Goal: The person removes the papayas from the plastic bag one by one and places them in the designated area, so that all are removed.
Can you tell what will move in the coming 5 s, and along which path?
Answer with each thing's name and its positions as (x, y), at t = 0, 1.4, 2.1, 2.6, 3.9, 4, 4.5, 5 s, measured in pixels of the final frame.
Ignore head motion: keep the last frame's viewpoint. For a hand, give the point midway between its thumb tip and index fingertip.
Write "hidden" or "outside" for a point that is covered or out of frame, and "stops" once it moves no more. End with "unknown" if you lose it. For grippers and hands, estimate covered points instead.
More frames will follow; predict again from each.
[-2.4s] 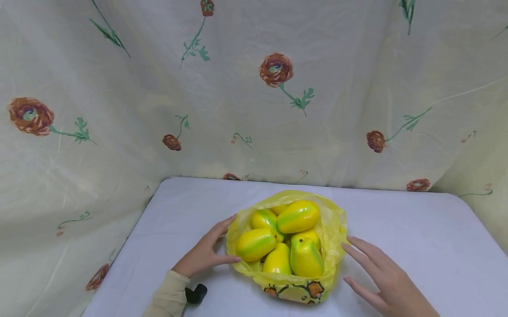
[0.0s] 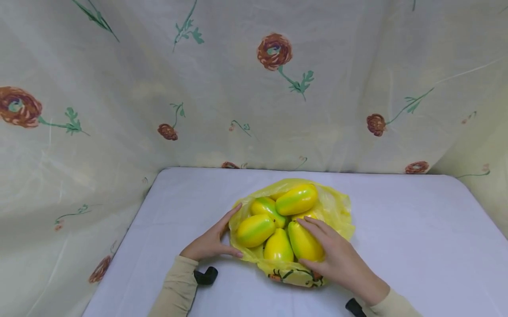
yellow-green papaya: (306, 242) (324, 231) (347, 223) (361, 222) (371, 227) stops
right hand: (301, 235) (326, 220) (346, 212) (359, 210) (367, 214) stops

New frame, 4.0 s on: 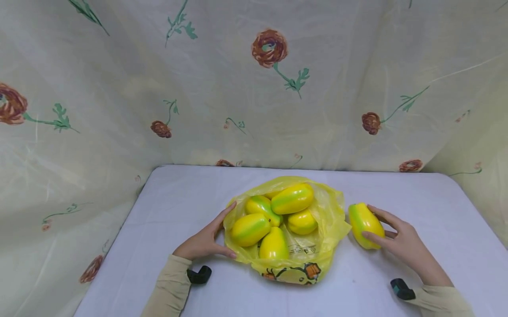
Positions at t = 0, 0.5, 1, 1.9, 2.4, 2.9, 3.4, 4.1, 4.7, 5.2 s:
right hand: (362, 213) (362, 212) (363, 211) (363, 210) (362, 211) (363, 211) (365, 211) (373, 205) (354, 206) (319, 210)

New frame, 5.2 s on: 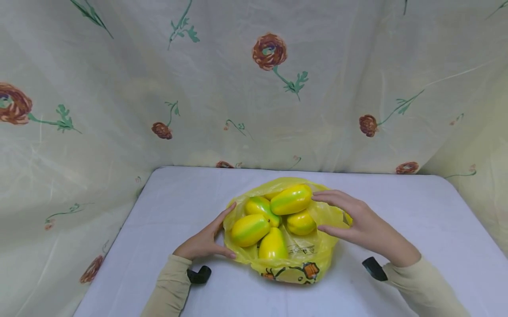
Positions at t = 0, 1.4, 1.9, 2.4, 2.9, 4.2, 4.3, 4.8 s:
yellow-green papaya: (250, 230) (250, 230) (249, 233) (249, 237) (249, 237) (253, 224) (254, 223) (259, 218)
right hand: (317, 210) (256, 224) (251, 231) (249, 234) (249, 233) (255, 222) (256, 220) (263, 214)

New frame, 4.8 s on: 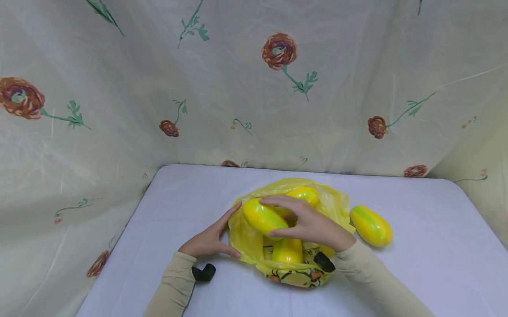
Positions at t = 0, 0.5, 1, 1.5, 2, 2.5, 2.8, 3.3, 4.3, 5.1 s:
yellow-green papaya: (265, 217) (277, 210) (293, 210) (311, 207) (331, 207) (349, 205) (359, 203) (377, 204) (401, 209) (396, 216)
right hand: (270, 214) (283, 205) (299, 203) (318, 202) (337, 202) (353, 201) (363, 199) (379, 198) (402, 202) (396, 207)

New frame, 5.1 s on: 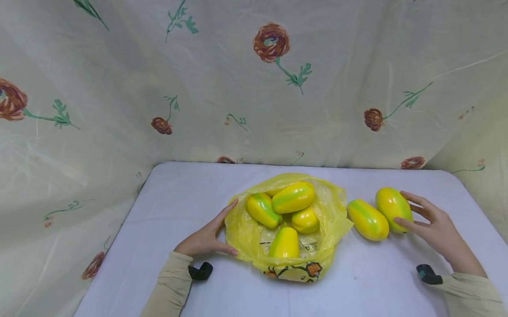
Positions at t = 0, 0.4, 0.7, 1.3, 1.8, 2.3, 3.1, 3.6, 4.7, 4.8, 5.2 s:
right hand: (394, 201) (392, 202) (391, 202) (389, 204) (390, 203) (394, 202) (397, 194) (375, 198) (320, 200) (317, 200) (309, 197)

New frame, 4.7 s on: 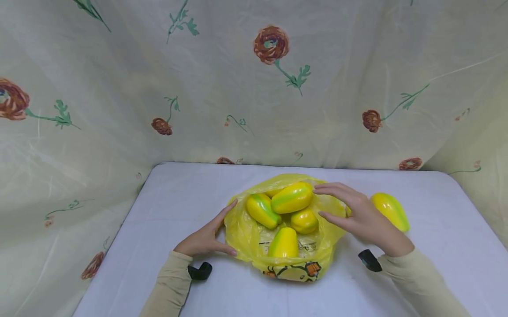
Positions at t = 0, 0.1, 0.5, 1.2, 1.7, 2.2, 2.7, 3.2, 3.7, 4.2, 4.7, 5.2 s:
yellow-green papaya: (292, 198) (292, 198) (292, 198) (290, 201) (287, 208) (283, 216) (283, 217) (283, 216) (286, 216) (290, 215) (296, 214) (305, 211)
right hand: (319, 200) (316, 200) (308, 197) (298, 196) (291, 206) (281, 217) (282, 217) (282, 215) (287, 213) (293, 212) (301, 209) (310, 205)

